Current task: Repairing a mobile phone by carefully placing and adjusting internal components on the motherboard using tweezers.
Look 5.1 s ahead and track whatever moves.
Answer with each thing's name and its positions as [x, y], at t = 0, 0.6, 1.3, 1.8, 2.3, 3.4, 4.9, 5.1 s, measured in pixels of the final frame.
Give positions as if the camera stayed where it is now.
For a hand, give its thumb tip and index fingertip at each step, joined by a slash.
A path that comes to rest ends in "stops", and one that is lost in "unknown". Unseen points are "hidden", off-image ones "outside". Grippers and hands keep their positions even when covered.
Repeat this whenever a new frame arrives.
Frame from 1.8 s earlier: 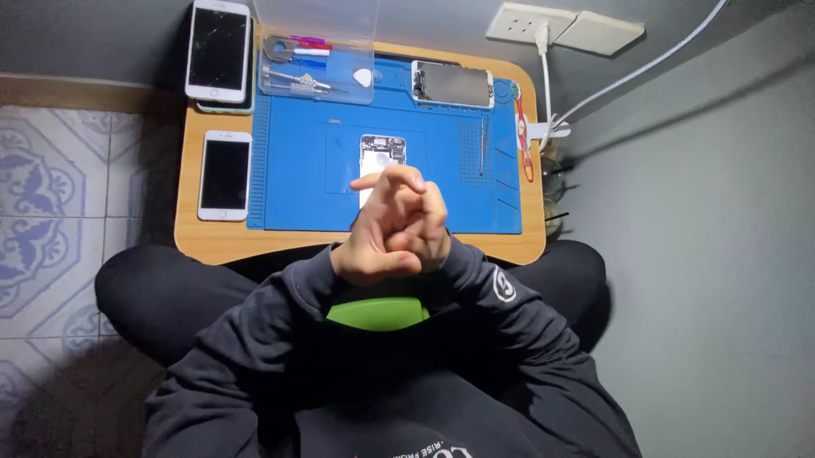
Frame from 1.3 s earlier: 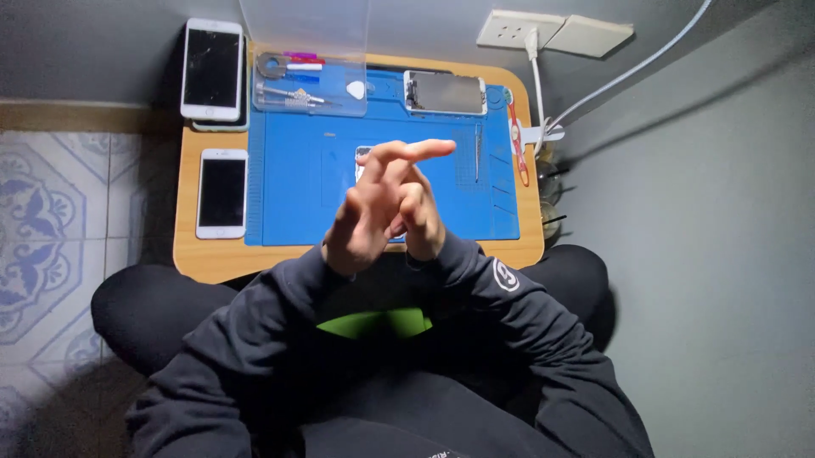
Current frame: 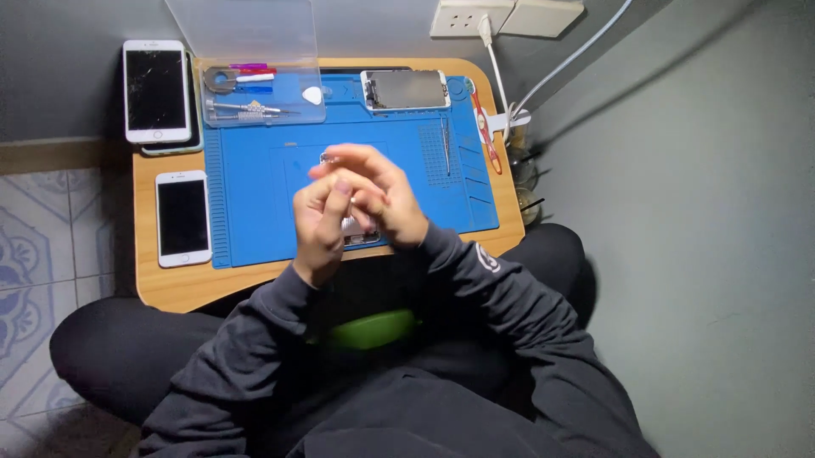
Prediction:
blue-handled screwdriver: [250, 90] [250, 90] hidden hidden hidden hidden [257, 62] [296, 60]
left hand: [351, 178]/[371, 205] [366, 193]/[359, 169] [364, 192]/[369, 199] [334, 188]/[357, 177] [327, 165]/[355, 147] [350, 193]/[340, 194] [366, 208]/[352, 169] [367, 210]/[355, 167]
right hand: [354, 200]/[328, 145] [416, 145]/[317, 163] [394, 153]/[310, 172] [353, 159]/[332, 160] [341, 183]/[330, 153] [393, 146]/[386, 159] [272, 66]/[286, 64] [300, 62]/[309, 60]

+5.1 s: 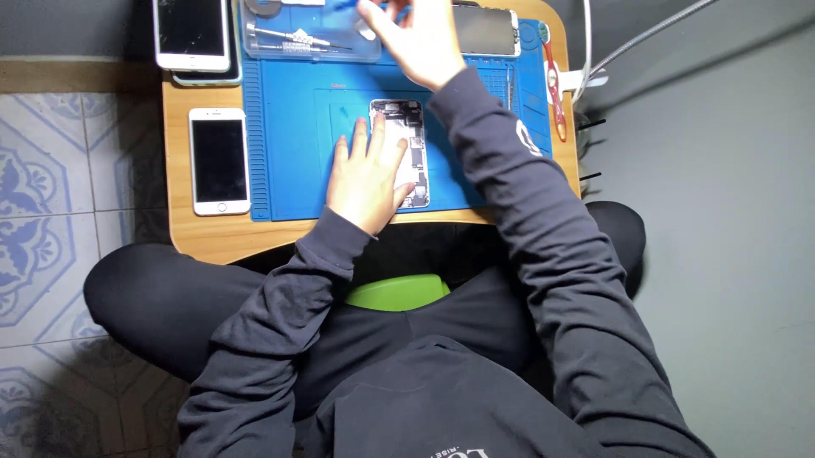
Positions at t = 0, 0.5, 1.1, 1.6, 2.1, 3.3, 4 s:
blue-handled screwdriver: [363, 6] [434, 57] [432, 66] [397, 80] [394, 80] stops
right hand: [362, 7]/[371, 4] [440, 76]/[441, 49] [425, 78]/[445, 34] [387, 96]/[404, 58] [387, 98]/[400, 62] [383, 93]/[387, 77] [388, 94]/[389, 73]

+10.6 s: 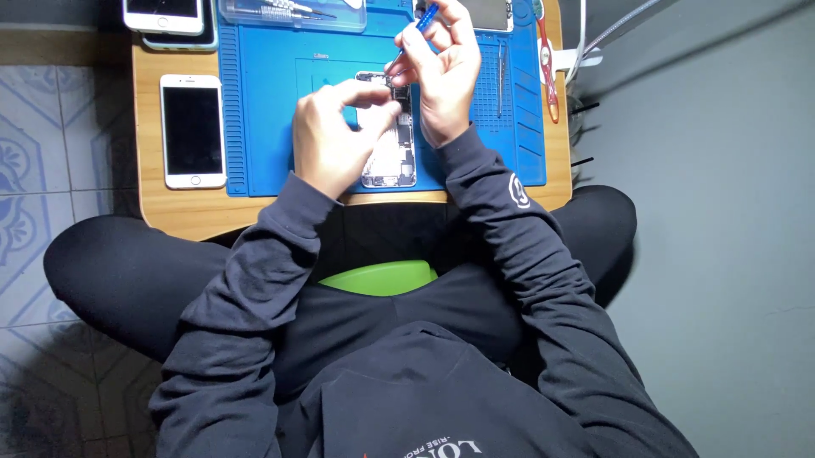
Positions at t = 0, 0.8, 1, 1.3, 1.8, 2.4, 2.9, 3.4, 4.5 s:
blue-handled screwdriver: [419, 27] [413, 26] outside outside outside outside outside outside hidden
curved metal tweezers: [500, 83] [500, 83] [500, 83] [500, 83] [500, 83] hidden hidden [464, 56] [469, 55]
left hand: [391, 108]/[385, 93] [372, 84]/[373, 83] [377, 92]/[373, 83] [380, 104]/[374, 98] [382, 97]/[376, 90] [388, 107]/[383, 102] [394, 105]/[387, 107] [392, 104]/[388, 107] [399, 106]/[393, 107]
right hand: [410, 38]/outside [422, 20]/outside outside outside outside [471, 38]/[479, 35] [497, 74]/[497, 70] [470, 52]/[465, 31] [458, 58]/[465, 49]

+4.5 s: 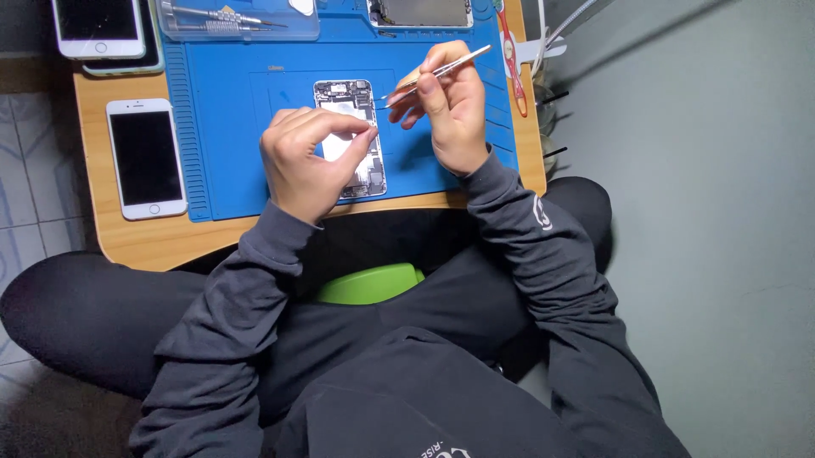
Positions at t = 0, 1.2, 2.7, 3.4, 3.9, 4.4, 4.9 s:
curved metal tweezers: [436, 73] [424, 86] [422, 85] [421, 70] [383, 52] [304, 31] [305, 32]
left hand: [368, 131]/[361, 134] [369, 133]/[364, 135] [372, 134]/[366, 134] [351, 118]/[341, 128] [360, 155]/[341, 145] [361, 161]/[343, 134] [361, 159]/[344, 129]
right hand: [423, 79]/[430, 69] [408, 90]/[410, 88] [402, 95]/[406, 92] [416, 74]/[416, 70] [352, 60]/[347, 60] [280, 34]/[285, 35] [280, 33]/[287, 34]

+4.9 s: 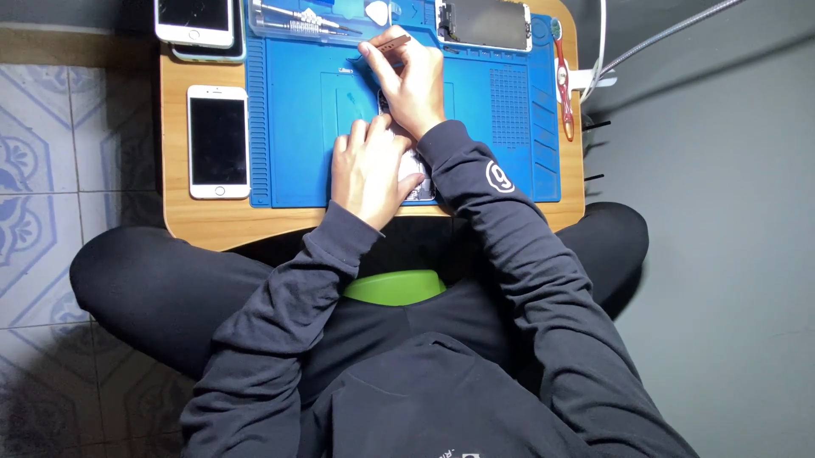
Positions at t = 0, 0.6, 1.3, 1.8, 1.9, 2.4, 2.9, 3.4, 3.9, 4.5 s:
curved metal tweezers: [382, 48] [427, 45] [434, 115] [435, 113] [437, 111] [443, 107] [460, 103] [445, 113] [435, 89] [434, 119]
left hand: [415, 173]/[404, 142] [418, 176]/[405, 143] [427, 171]/[405, 121] [427, 171]/[404, 127] [427, 172]/[404, 128] [429, 171]/[402, 131] [427, 171]/[405, 131] [427, 170]/[403, 126] [426, 169]/[403, 127] [427, 169]/[404, 121]
right hand: [363, 48]/[367, 49] [403, 46]/[402, 47] [417, 112]/[421, 105] [416, 111]/[418, 101] [417, 109]/[417, 99] [419, 105]/[418, 97] [445, 95]/[443, 100] [426, 111]/[427, 98] [436, 112]/[434, 97] [426, 115]/[423, 107]

